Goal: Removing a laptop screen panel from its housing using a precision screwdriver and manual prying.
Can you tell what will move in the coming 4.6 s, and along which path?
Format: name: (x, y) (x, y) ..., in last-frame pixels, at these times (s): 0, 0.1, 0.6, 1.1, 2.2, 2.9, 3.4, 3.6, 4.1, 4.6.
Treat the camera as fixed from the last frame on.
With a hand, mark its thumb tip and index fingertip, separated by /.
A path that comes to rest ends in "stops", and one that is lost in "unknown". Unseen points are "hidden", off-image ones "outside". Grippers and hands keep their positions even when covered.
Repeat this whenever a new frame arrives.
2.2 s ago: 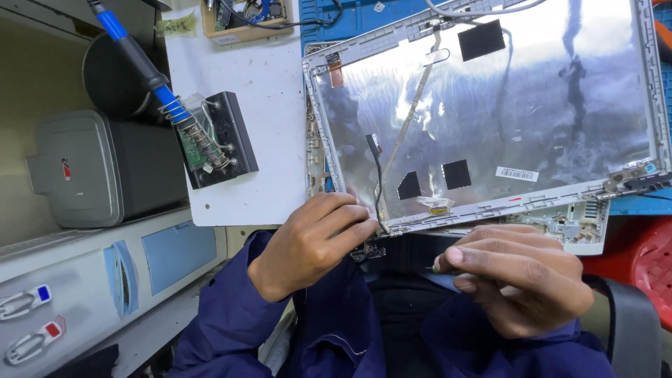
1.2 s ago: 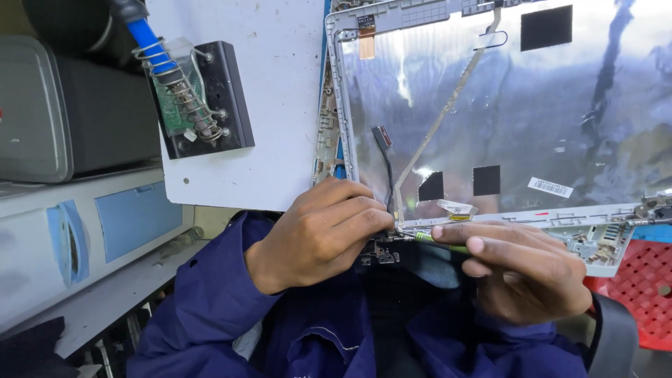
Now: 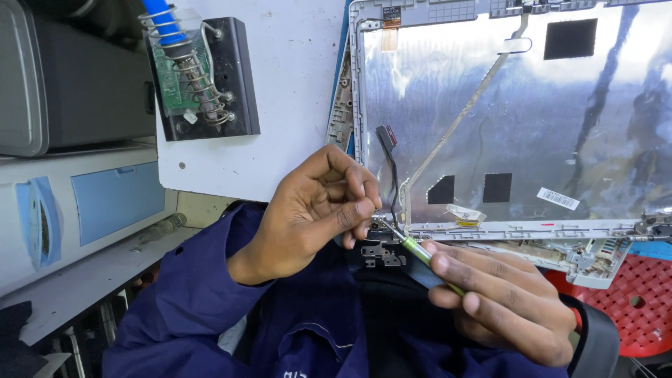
green precision screwdriver: (428, 260) (428, 258) (427, 265) (470, 270) (460, 254) (435, 255) (446, 256) (443, 259) (373, 248) (371, 246)
left hand: (370, 204)/(357, 196) (376, 208)/(357, 199) (380, 215)/(374, 203) (378, 199)/(395, 194) (366, 231)/(359, 235) (356, 218)/(339, 237) (358, 223)/(344, 236) (357, 225)/(344, 237) (359, 222)/(347, 233) (362, 227)/(346, 235)
right hand: (439, 301)/(461, 290) (437, 295)/(459, 283) (447, 298)/(453, 283) (453, 273)/(492, 271) (513, 266)/(443, 232) (432, 257)/(437, 237) (436, 250)/(446, 227) (439, 269)/(438, 233) (367, 261)/(389, 270) (382, 273)/(384, 256)

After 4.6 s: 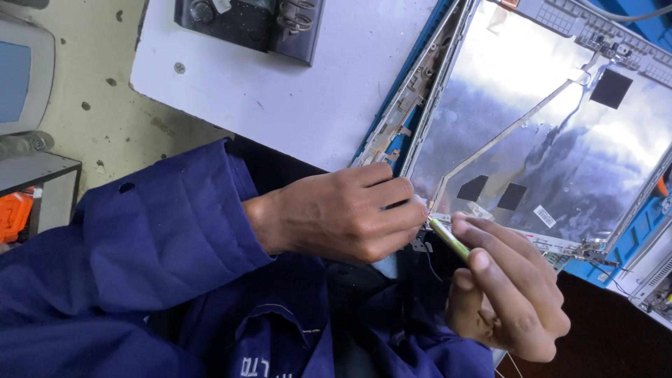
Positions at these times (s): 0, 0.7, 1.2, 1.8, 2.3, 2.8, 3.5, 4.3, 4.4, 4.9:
green precision screwdriver: (453, 242) (459, 236) (461, 239) (449, 242) (466, 253) (457, 245) (580, 338) outside hidden hidden
left hand: (426, 217)/(390, 220) (418, 208)/(388, 219) (422, 209)/(394, 216) (423, 206)/(398, 210) (423, 201)/(393, 214) (428, 211)/(402, 212) (416, 224)/(420, 227) (459, 68)/outside (455, 64)/outside (468, 54)/outside
right hand: (463, 271)/(474, 255) (442, 247)/(494, 247) (457, 258)/(495, 257) (432, 263)/(466, 254) (438, 240)/(506, 260) (443, 239)/(461, 255) (566, 332)/(645, 362) outside unknown

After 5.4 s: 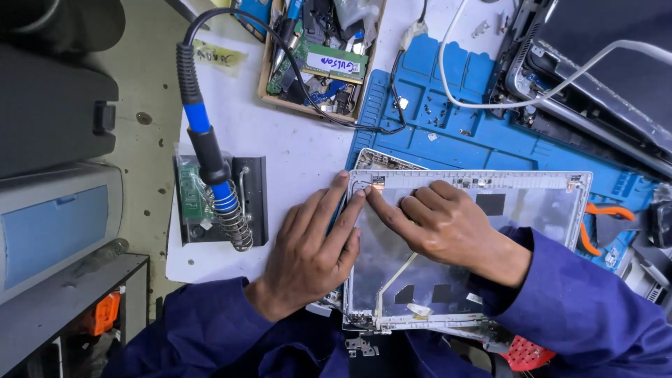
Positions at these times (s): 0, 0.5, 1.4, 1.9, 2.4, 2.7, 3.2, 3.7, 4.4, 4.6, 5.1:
green precision screwdriver: hidden hidden (497, 174) (537, 154) (488, 134) (489, 128) (493, 129) (494, 127) (488, 126) (486, 127) (501, 129)
left hand: (356, 227)/(366, 193) (351, 218)/(351, 168) (352, 200)/(362, 163) (350, 211)/(361, 171) (349, 210)/(362, 171) (351, 208)/(361, 169) stops
right hand: (401, 214)/(370, 197) (402, 209)/(375, 188) (480, 164)/(458, 152) (485, 148)/(506, 139) (459, 123)/(454, 105) (480, 138)/(456, 113) (485, 140)/(464, 113) (474, 127)/(473, 117) (468, 124)/(467, 115) (465, 126)/(464, 119) (483, 124)/(478, 120)

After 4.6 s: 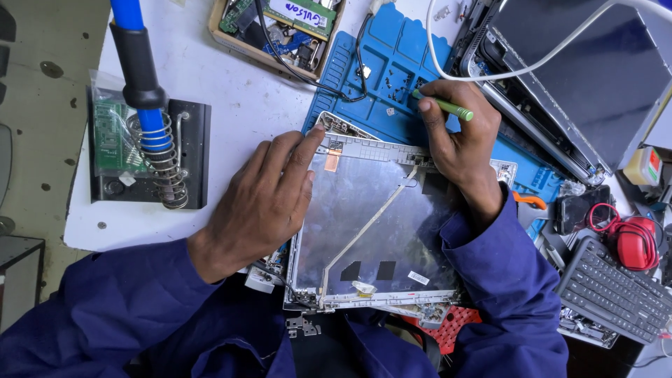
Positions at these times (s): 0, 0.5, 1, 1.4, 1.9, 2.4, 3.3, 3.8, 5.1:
green precision screwdriver: (443, 104) (457, 106) (409, 179) (398, 185) (393, 188) (390, 199) (397, 195) (379, 166) (353, 155)
left hand: (309, 173)/(324, 131) (311, 174)/(320, 129) (344, 204)/(326, 173) (336, 194)/(332, 180) (328, 186)/(329, 182) (323, 186)/(325, 186) (320, 190)/(329, 152) (313, 170)/(312, 135) (307, 162)/(312, 156)
right hand: (425, 99)/(423, 96) (442, 98)/(436, 96) (395, 186)/(382, 167) (384, 194)/(371, 178) (376, 194)/(364, 181) (369, 209)/(360, 189) (372, 206)/(383, 188) (363, 168)/(392, 157) (340, 159)/(359, 147)

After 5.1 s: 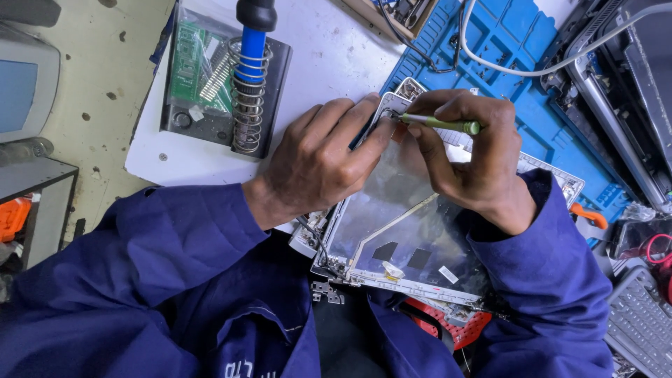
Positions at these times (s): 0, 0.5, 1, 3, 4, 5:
right hand: (417, 126)/(447, 114) (417, 129)/(442, 107) (422, 131)/(428, 92) (417, 142)/(427, 156) (455, 135)/(456, 154) (473, 222)/(474, 220)

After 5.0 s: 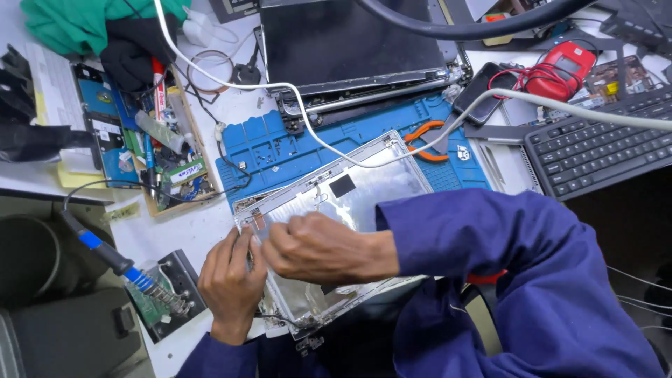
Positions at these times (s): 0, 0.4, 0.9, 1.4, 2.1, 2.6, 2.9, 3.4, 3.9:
green precision screwdriver: hidden (432, 228) (498, 242) (483, 250) (493, 249) (558, 226) (551, 165) (380, 74) hidden
left hand: (255, 240)/(247, 229) (251, 239)/(247, 227) outside outside outside outside (388, 367)/(378, 370) (388, 358)/(373, 361) (385, 354)/(365, 357)
right hand: (276, 241)/(283, 237) (431, 236)/(442, 232) (492, 239)/(497, 234) (478, 245)/(483, 240) (489, 246)/(495, 241) (539, 220)/(554, 218) (534, 162)/(542, 144) (382, 71)/(366, 55) (359, 81)/(341, 66)

